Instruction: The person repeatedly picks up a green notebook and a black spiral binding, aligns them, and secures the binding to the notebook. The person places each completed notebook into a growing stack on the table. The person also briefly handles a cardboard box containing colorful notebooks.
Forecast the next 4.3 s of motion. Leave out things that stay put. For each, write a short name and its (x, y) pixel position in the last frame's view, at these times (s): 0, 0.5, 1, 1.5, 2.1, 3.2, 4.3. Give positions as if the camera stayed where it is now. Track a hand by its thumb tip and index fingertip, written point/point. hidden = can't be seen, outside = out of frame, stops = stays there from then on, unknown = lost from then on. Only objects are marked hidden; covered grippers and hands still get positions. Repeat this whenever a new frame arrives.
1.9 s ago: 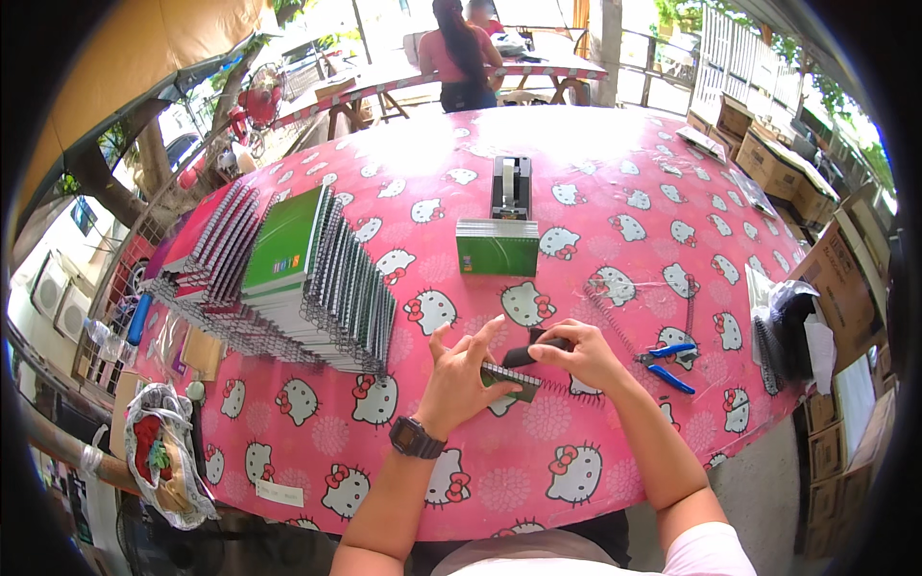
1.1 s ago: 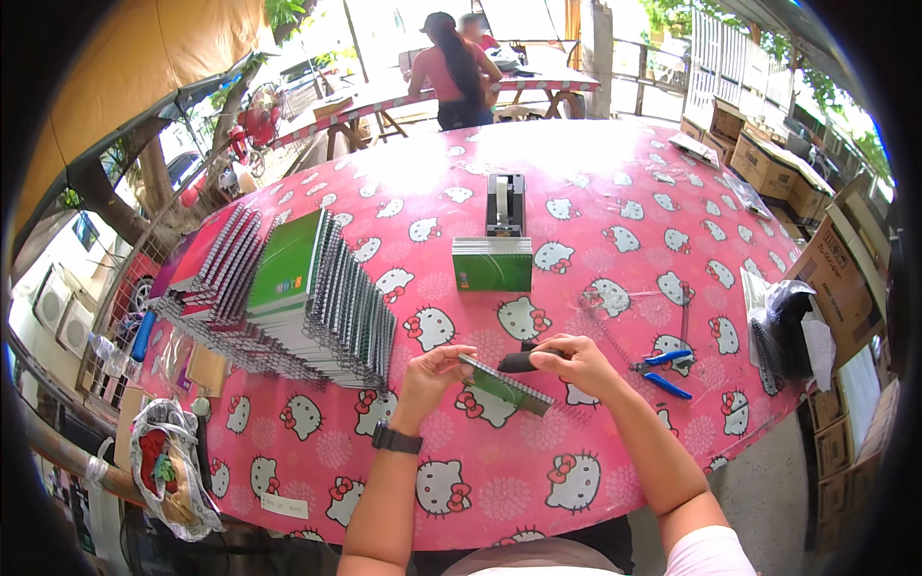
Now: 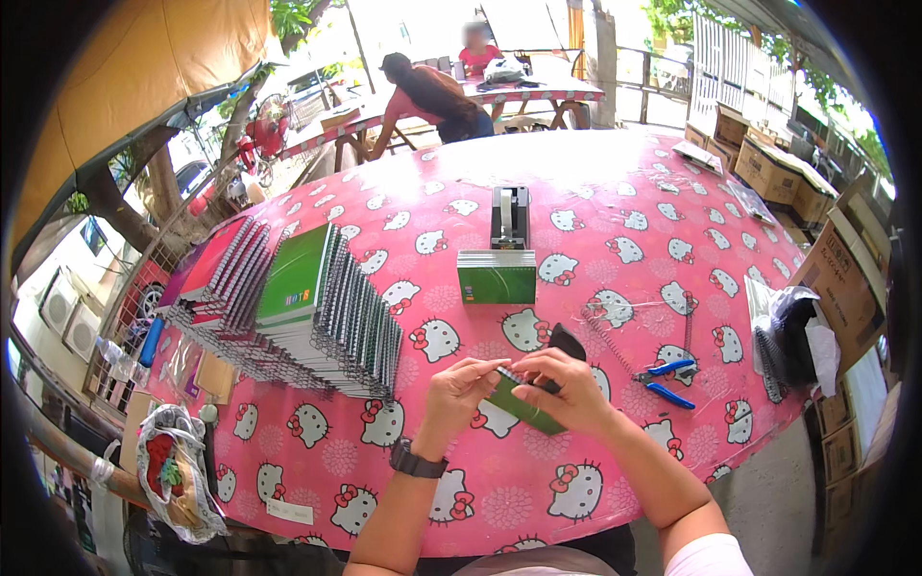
green notebook: (524, 403) (538, 406) (545, 418) (366, 339) (305, 270) (294, 271) (294, 271)
green notebook: (497, 285) (497, 285) (497, 285) (497, 285) (497, 285) (505, 282) (485, 394)
black spiral coil: (519, 379) (541, 372) hidden hidden hidden hidden hidden
black spiral coil: (609, 343) (609, 343) (609, 343) hidden hidden (605, 328) (550, 380)
left hand: (495, 377)/(500, 360) (528, 376)/(523, 365) (538, 380)/(528, 368) (296, 248)/(305, 247) (345, 249)/(326, 221) (490, 267)/(491, 260) (485, 389)/(498, 378)
right hand: (520, 387)/(523, 360) (535, 383)/(542, 365) (542, 379)/(545, 369) (561, 351)/(557, 337) (523, 385)/(525, 381) (588, 326)/(593, 315) (548, 375)/(536, 370)

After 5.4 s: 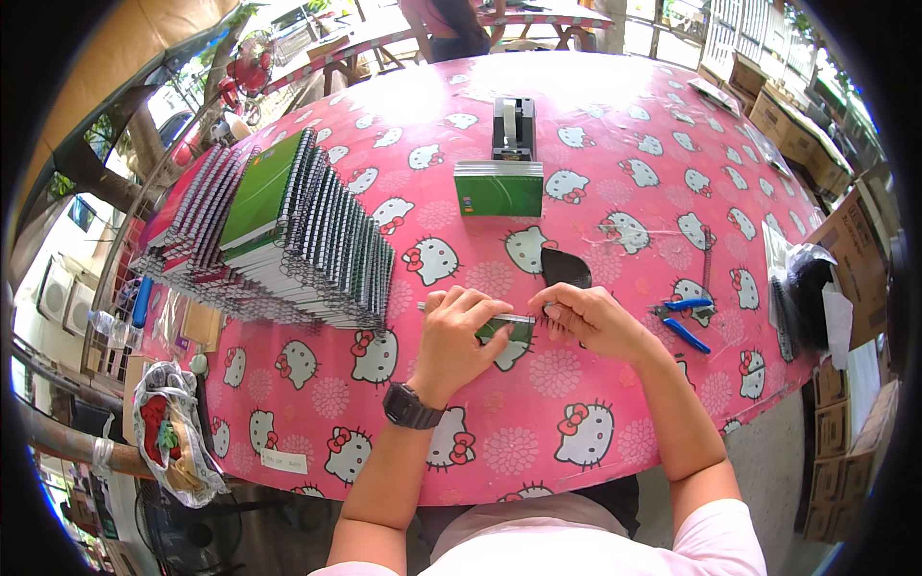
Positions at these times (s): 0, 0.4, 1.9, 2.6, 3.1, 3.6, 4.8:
green notebook: (490, 325) (485, 328) (489, 329) (503, 335) (511, 337) (516, 337) (527, 340)
black rubber pad: (565, 272) (565, 272) (550, 317) (545, 300) (543, 305) (537, 304) (545, 293)
black spiral coil: (562, 320) (557, 325) (576, 351) (570, 347) (557, 354) (539, 343) (527, 314)
left hand: (506, 328)/(505, 311) (523, 334)/(519, 309) (511, 339)/(496, 320) (503, 332)/(476, 283) (505, 343)/(482, 311) (510, 342)/(485, 314) (508, 321)/(509, 306)
right hand: (543, 333)/(534, 303) (542, 327)/(530, 294) (555, 324)/(535, 311) (555, 301)/(541, 298) (538, 320)/(535, 302) stops

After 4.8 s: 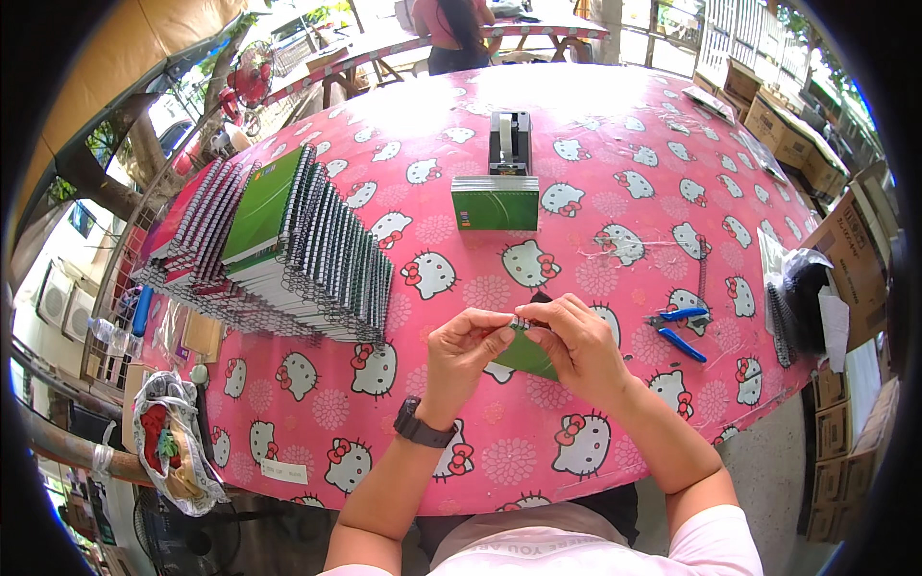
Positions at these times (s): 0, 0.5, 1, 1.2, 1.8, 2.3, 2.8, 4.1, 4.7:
green notebook: (524, 353) (533, 363) (540, 367) (539, 363) (258, 208) stops
green notebook: (496, 210) (496, 210) (496, 210) (496, 210) (496, 210) (496, 210) (495, 211) (497, 360) (481, 361)
black spiral coil: (524, 327) (551, 342) (549, 338) hidden hidden hidden hidden hidden hidden
black spiral coil: (702, 272) (702, 272) (702, 272) (702, 272) (702, 272) (702, 272) (702, 272) (689, 239) (585, 354)
left hand: (506, 333)/(506, 319) (519, 346)/(520, 332) (526, 344)/(526, 334) (528, 340)/(517, 324) (217, 233)/(202, 233) (292, 224)/(273, 200) (414, 320)/(409, 309) (511, 359)/(527, 353) (536, 360)/(538, 343)
right hand: (531, 335)/(526, 310) (518, 352)/(540, 328) (525, 348)/(549, 328) (530, 338)/(541, 324) (566, 283)/(574, 269) (585, 253)/(587, 251) (521, 206)/(536, 197) (689, 227)/(688, 207) (573, 361)/(560, 344)

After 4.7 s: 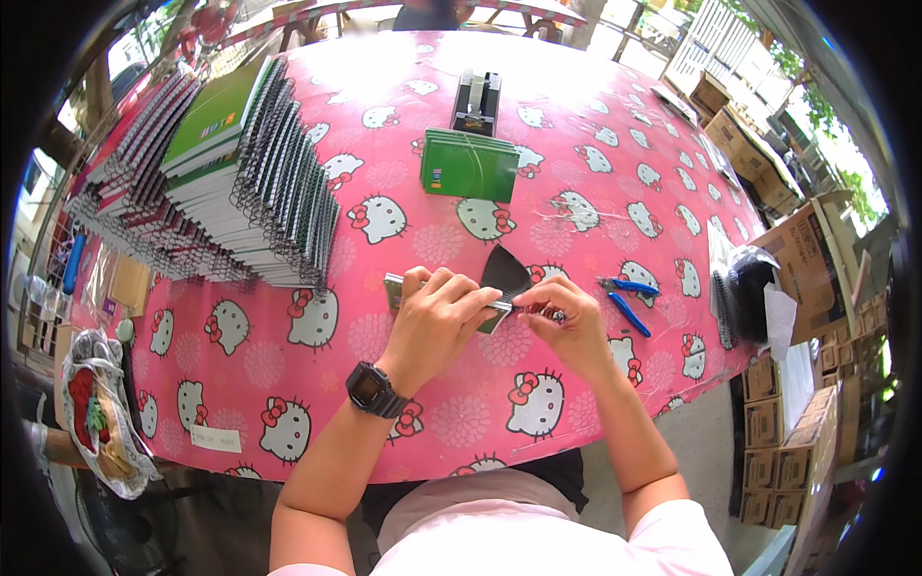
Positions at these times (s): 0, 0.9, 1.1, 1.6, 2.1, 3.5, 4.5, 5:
green notebook: (449, 302) (430, 319) (429, 323) (440, 323) (453, 318) (448, 315) (458, 321) (467, 324)
black rubber pad: (504, 274) (504, 274) (504, 274) (518, 274) (533, 276) (508, 318) (495, 280) (497, 274)
black spiral coil: (545, 310) (529, 340) (540, 345) (540, 364) (541, 339) (499, 337) (498, 333) (493, 324)
left hand: (492, 313)/(496, 295) (510, 328)/(511, 308) (515, 329)/(511, 311) (504, 333)/(487, 312) (478, 323)/(463, 300) (469, 310)/(445, 255) (475, 319)/(454, 281) (474, 316)/(456, 282)
right hand: (529, 317)/(518, 298) (527, 313)/(514, 291) (522, 294)/(519, 249) (522, 295)/(519, 267) (541, 307)/(553, 269) (537, 311)/(493, 293) (491, 295)/(495, 274) (485, 290)/(502, 259)

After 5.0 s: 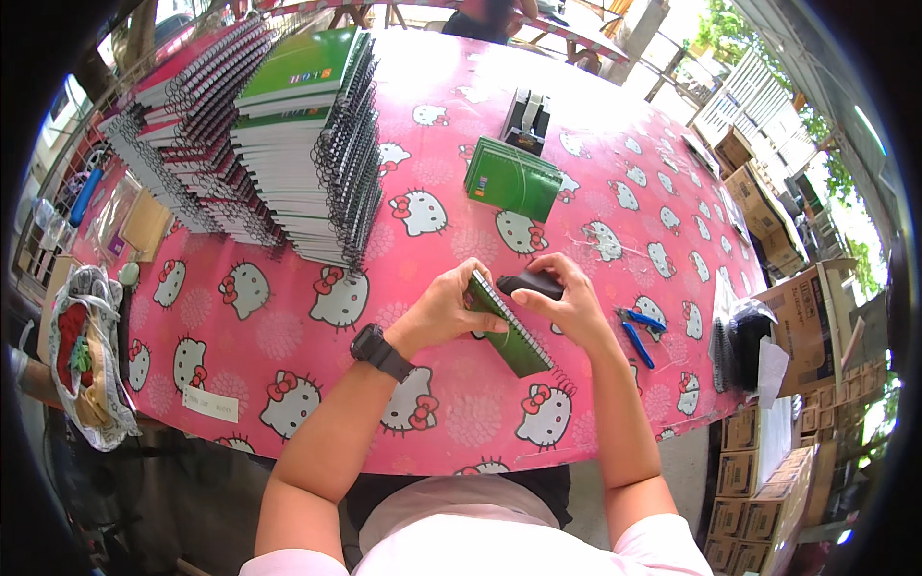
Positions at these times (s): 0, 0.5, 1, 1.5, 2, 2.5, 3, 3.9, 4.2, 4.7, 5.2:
green notebook: (509, 325) (508, 311) (502, 360) (508, 346) (504, 326) (497, 331) (497, 311) (279, 85) (289, 68) stops
green notebook: (511, 183) (511, 183) (511, 183) (511, 183) (511, 183) (511, 183) (511, 183) (511, 183) (511, 183) (510, 195) (444, 323)
black rubber pad: (530, 285) (553, 287) stops
black spiral coil: (524, 331) (518, 279) (528, 333) (542, 321) (542, 324) (539, 321) hidden hidden hidden hidden hidden
left hand: (499, 322)/(487, 287) (495, 283)/(496, 271) (510, 323)/(514, 307) (516, 321)/(519, 302) (512, 317)/(516, 302) (515, 320)/(520, 304) (489, 265)/(474, 240) (353, 68)/(333, 39) (372, 24)/outside (525, 239)/(549, 143) (443, 331)/(469, 316)
right hand: (516, 299)/(532, 273) (519, 298)/(525, 266) (507, 363)/(504, 282) (527, 333)/(537, 290) (535, 332)/(540, 311) (535, 331)/(547, 314) (560, 313)/(569, 278) (528, 303)/(525, 294) (547, 209)/(547, 209) (541, 217)/(551, 217) (595, 332)/(593, 317)

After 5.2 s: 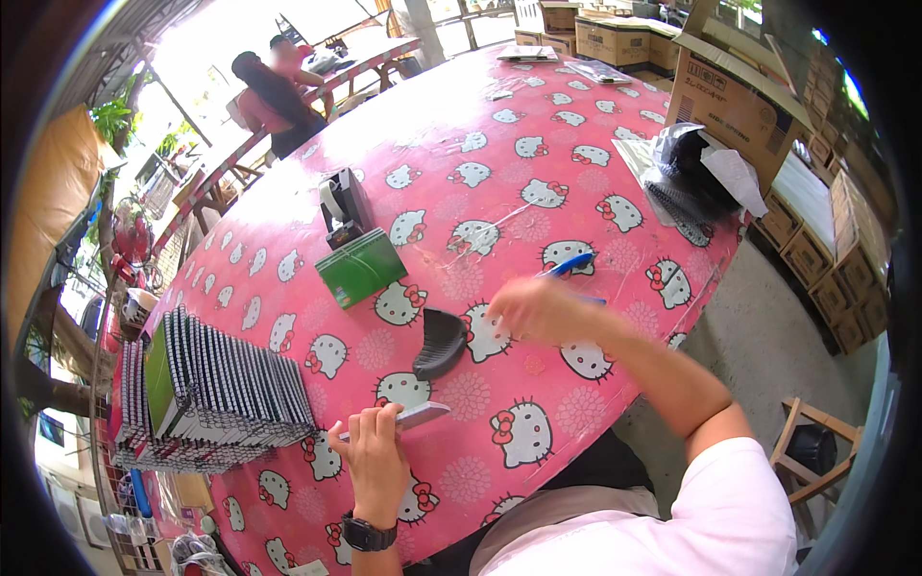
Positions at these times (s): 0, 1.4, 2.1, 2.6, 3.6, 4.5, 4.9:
bundle of black spiral coils: (674, 204) (662, 201) (625, 220) (617, 225) (520, 242) stops
black spiral coil: hidden hidden hidden hidden (504, 279) (470, 354) (457, 385)
left hand: (393, 432)/(398, 410) (396, 421)/(395, 396) (396, 420)/(397, 396) (399, 421)/(399, 398) (416, 409)/(410, 393) stops
right hand: (511, 331)/(500, 320) (673, 201)/(683, 186) (636, 193)/(642, 178) (610, 224)/(617, 186) (499, 277)/(478, 263) (460, 372)/(448, 368) (463, 390)/(447, 383)

